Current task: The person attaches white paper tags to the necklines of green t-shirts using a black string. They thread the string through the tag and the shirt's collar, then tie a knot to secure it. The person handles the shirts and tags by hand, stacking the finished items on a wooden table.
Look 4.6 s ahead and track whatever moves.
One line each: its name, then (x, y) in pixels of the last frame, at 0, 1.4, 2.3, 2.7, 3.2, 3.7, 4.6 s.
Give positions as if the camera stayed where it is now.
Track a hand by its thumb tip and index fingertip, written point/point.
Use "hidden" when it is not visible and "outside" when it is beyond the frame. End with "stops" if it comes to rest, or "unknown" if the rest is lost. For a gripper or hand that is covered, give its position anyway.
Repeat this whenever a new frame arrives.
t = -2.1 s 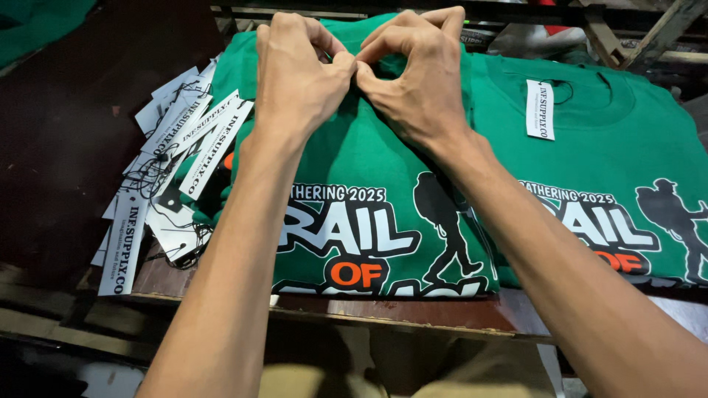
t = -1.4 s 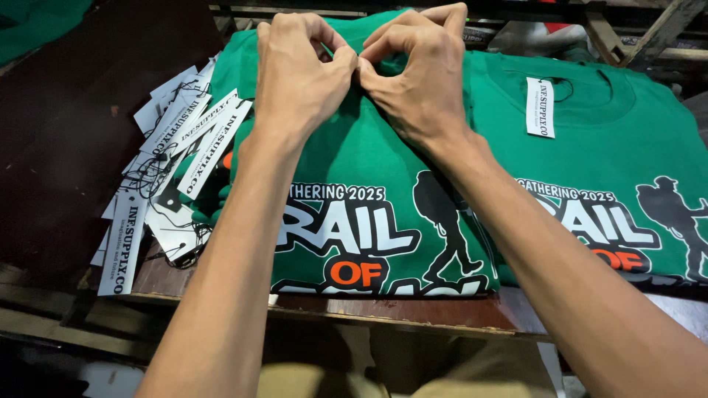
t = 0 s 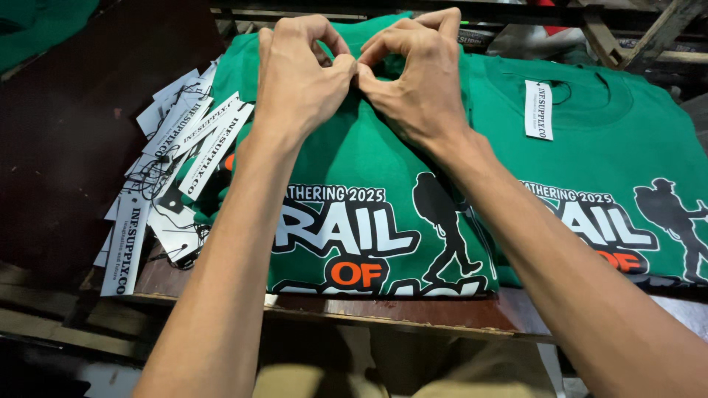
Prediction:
white paper tag with black string: (211, 151) (213, 151) (207, 158) (208, 158) (207, 157) (196, 137) (239, 113)
left hand: (343, 62)/(345, 67) (338, 66)/(339, 37) (362, 88)/(350, 91) (361, 91)/(352, 96) (362, 93)/(349, 97) (363, 94)/(348, 100) (370, 101)/(356, 106)
right hand: (361, 65)/(360, 73) (363, 65)/(367, 65) (369, 67)/(371, 68) (382, 63)/(378, 65) (405, 64)/(405, 66) (426, 65)/(427, 65) (484, 79)/(492, 82)

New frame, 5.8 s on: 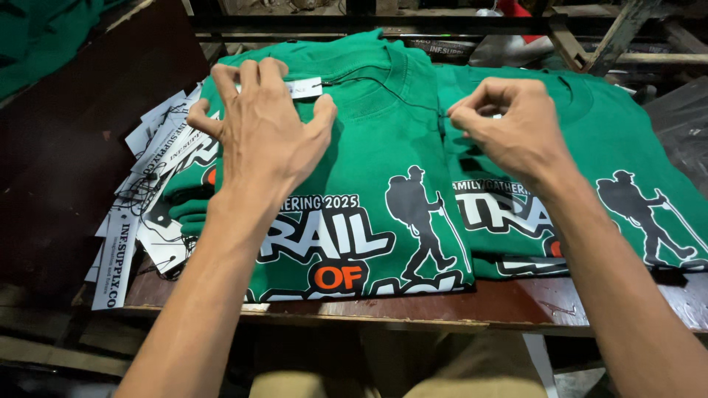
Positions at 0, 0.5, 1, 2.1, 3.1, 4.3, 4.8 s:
green printed t-shirt: (341, 171) (339, 170) (337, 170) (337, 171) (333, 158) stops
white paper tag with black string: (294, 88) (263, 86) (263, 86) (263, 86) (263, 86) (263, 86) (287, 81)
left hand: (322, 98)/(289, 92) (240, 72)/(226, 91) (233, 50)/(221, 54) (203, 125)/(193, 119) (219, 72)/(215, 78) (213, 97)/(250, 74) (255, 105)/(213, 81)
right hand: (455, 115)/(459, 121) (419, 72)/(433, 85) (417, 64)/(437, 71) (424, 92)/(468, 96) (424, 61)/(424, 87) (425, 75)/(432, 71) (431, 89)/(439, 120)

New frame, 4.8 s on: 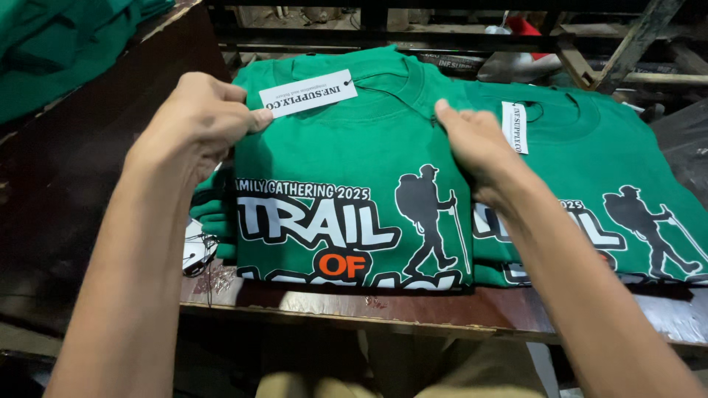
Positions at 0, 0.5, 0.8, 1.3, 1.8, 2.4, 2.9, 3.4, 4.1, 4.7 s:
green printed t-shirt: (348, 168) (375, 154) (462, 126) (567, 169) (565, 171) (574, 170) (570, 172) (576, 171) (572, 177) (569, 180)
white paper tag with black string: (308, 94) (333, 63) (417, 36) (520, 91) stops
left hand: (275, 115)/(236, 93) (286, 74)/(284, 74) (366, 49)/(366, 48) (472, 109)/(464, 111) (481, 94)/(466, 114) (495, 131)/(469, 124) (500, 164)/(471, 140) (519, 203)/(496, 172) (534, 212)/(495, 181) (540, 178)/(504, 157)
right hand: (439, 103)/(446, 132) (457, 85)/(442, 66) (564, 55)/(559, 41) (653, 107)/(642, 103) (647, 102)/(635, 115) (656, 131)/(676, 140) (661, 156)/(690, 151) (664, 168)/(689, 213) (674, 178)/(688, 200) (672, 158)/(679, 173)

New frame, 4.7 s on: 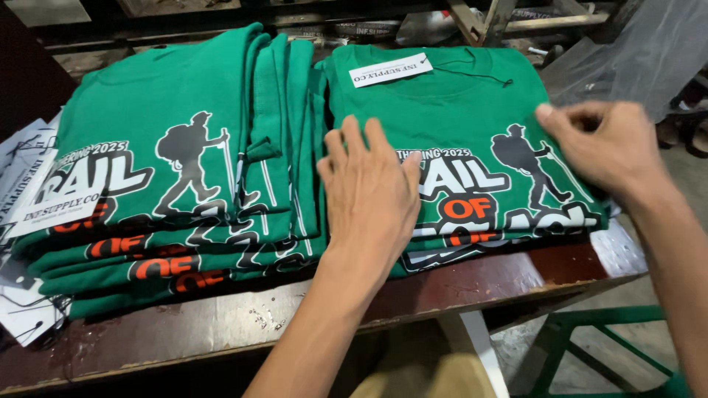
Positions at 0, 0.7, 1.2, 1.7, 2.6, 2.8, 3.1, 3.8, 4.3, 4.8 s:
white paper tag with black string: (391, 71) (391, 71) (388, 60) (374, 64) (362, 59) (360, 61) (360, 62) (356, 64) (406, 65) (406, 62)
left hand: (417, 154)/(378, 137) (411, 108)/(375, 87) (411, 97)/(381, 82) (429, 100)/(414, 96) (428, 70)/(429, 65) (427, 71)/(425, 64) (426, 73)/(421, 67) (418, 77)/(412, 66) (389, 79)/(383, 68) (404, 93)/(422, 87)
right hand: (540, 111)/(551, 124) (508, 58)/(526, 40) (492, 82)/(500, 85) (491, 76)/(488, 74) (437, 62)/(440, 65) (444, 62)/(437, 81) (436, 51)/(441, 79) (441, 48)/(448, 64) (438, 65)/(438, 59) (440, 75)/(446, 84)

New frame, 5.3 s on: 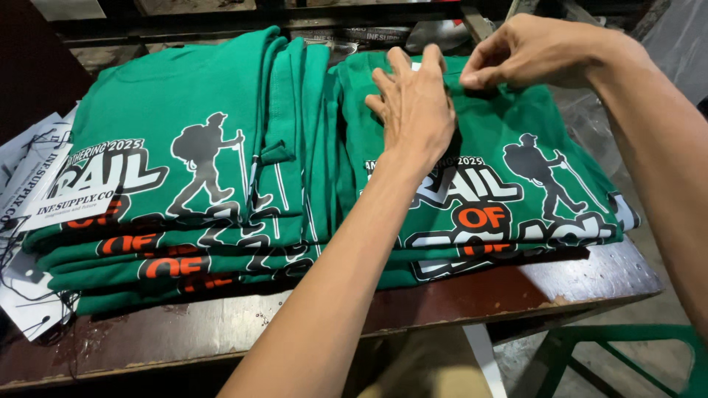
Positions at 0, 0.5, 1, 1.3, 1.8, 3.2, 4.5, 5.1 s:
white paper tag with black string: (418, 69) (446, 87) (452, 81) (451, 84) (457, 95) (440, 103) stops
left hand: (431, 101)/(436, 74) (466, 95)/(432, 75) (457, 87)/(441, 84) (451, 89)/(439, 88) (450, 100)/(440, 86) (426, 96)/(387, 75) (472, 212)/(398, 147) (498, 257)/(453, 173)
right hand: (461, 86)/(471, 97) (468, 76)/(466, 75) (461, 84)/(457, 85) (449, 77)/(454, 88) (454, 78)/(469, 90) (484, 81)/(502, 51) (576, 152)/(574, 121) (599, 169)/(591, 168)

